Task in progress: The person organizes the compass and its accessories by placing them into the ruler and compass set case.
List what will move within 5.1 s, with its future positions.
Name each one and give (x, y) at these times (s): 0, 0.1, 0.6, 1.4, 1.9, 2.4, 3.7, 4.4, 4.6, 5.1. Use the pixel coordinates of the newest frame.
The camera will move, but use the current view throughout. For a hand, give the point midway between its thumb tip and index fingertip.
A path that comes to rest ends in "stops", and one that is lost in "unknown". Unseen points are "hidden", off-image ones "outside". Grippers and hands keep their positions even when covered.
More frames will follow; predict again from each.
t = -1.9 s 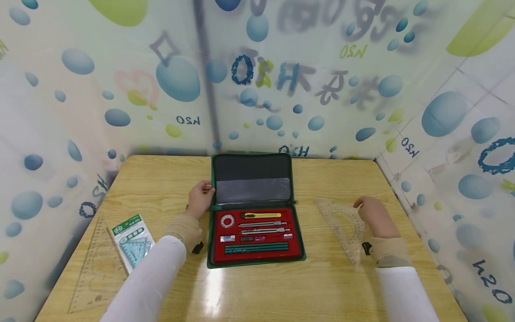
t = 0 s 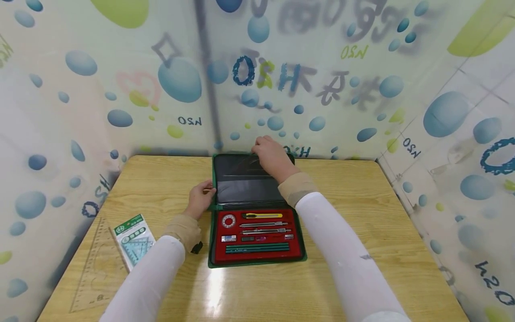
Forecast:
clear set square with protractor: (252, 167) (252, 167) (251, 169) (251, 168) (253, 167) (258, 168) (261, 169) (257, 180) (255, 183) (253, 187)
right hand: (251, 153) (250, 154) (249, 155) (248, 154) (254, 153) (260, 153) (266, 153) (257, 173) (256, 176) (254, 180)

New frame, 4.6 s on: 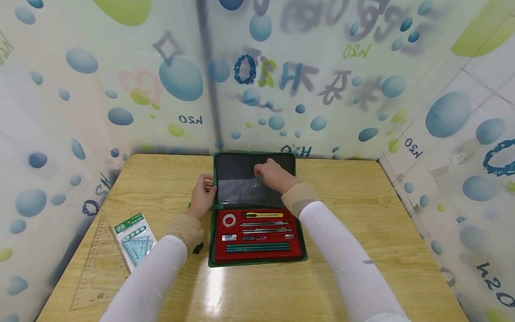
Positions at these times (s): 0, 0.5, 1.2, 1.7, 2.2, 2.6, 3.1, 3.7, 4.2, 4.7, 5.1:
clear set square with protractor: (256, 182) (254, 186) (253, 188) (254, 182) (252, 161) (249, 166) (249, 168) (251, 168) (253, 168) stops
right hand: (257, 175) (255, 179) (254, 181) (256, 167) (253, 148) (248, 154) (248, 157) (248, 156) stops

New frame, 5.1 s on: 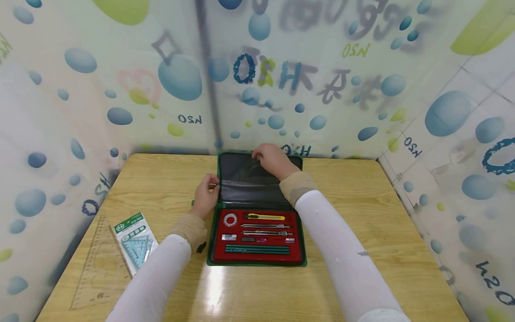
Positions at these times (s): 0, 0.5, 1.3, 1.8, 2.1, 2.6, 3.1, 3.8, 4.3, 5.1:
clear set square with protractor: (253, 170) (256, 168) (255, 171) (255, 171) (254, 173) (258, 175) (258, 183) (259, 186) stops
right hand: (251, 156) (255, 154) (251, 158) (251, 157) (248, 161) (254, 157) (255, 169) (255, 169) (288, 159) (293, 181)

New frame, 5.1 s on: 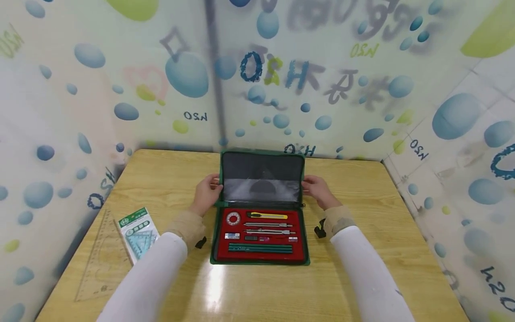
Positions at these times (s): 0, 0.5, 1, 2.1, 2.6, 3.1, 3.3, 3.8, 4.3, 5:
long clear set square: (104, 263) (104, 263) hidden (109, 248) (113, 248) (112, 222) (107, 205) (133, 181) (180, 170) (241, 162)
left hand: (216, 180) (178, 181) unknown

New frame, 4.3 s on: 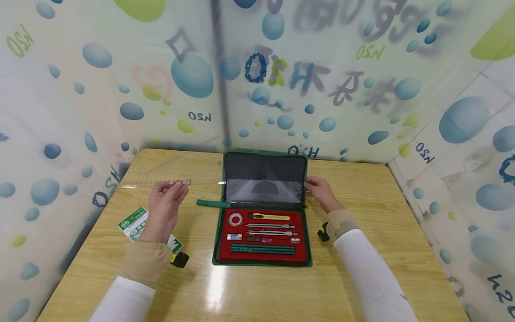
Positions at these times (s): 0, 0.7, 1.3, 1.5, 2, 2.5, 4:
long clear set square: (182, 170) (239, 162) (258, 156) (262, 162) (271, 166) (273, 171) (274, 172)
left hand: (172, 182) (210, 168) (230, 164) (237, 165) (247, 167) (245, 168) (236, 172)

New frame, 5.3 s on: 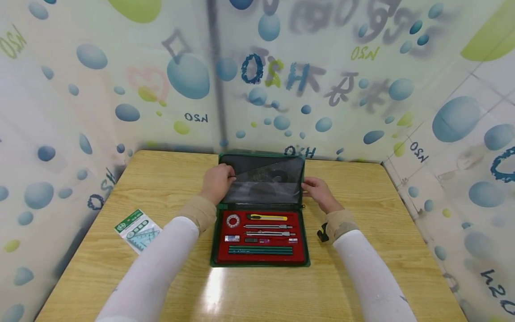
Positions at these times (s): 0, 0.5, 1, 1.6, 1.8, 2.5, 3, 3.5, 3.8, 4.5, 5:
left hand: (230, 178) (231, 178) (232, 177) (231, 181) (230, 180) (228, 178) (243, 174) (268, 169) (265, 165) (265, 158) (265, 163)

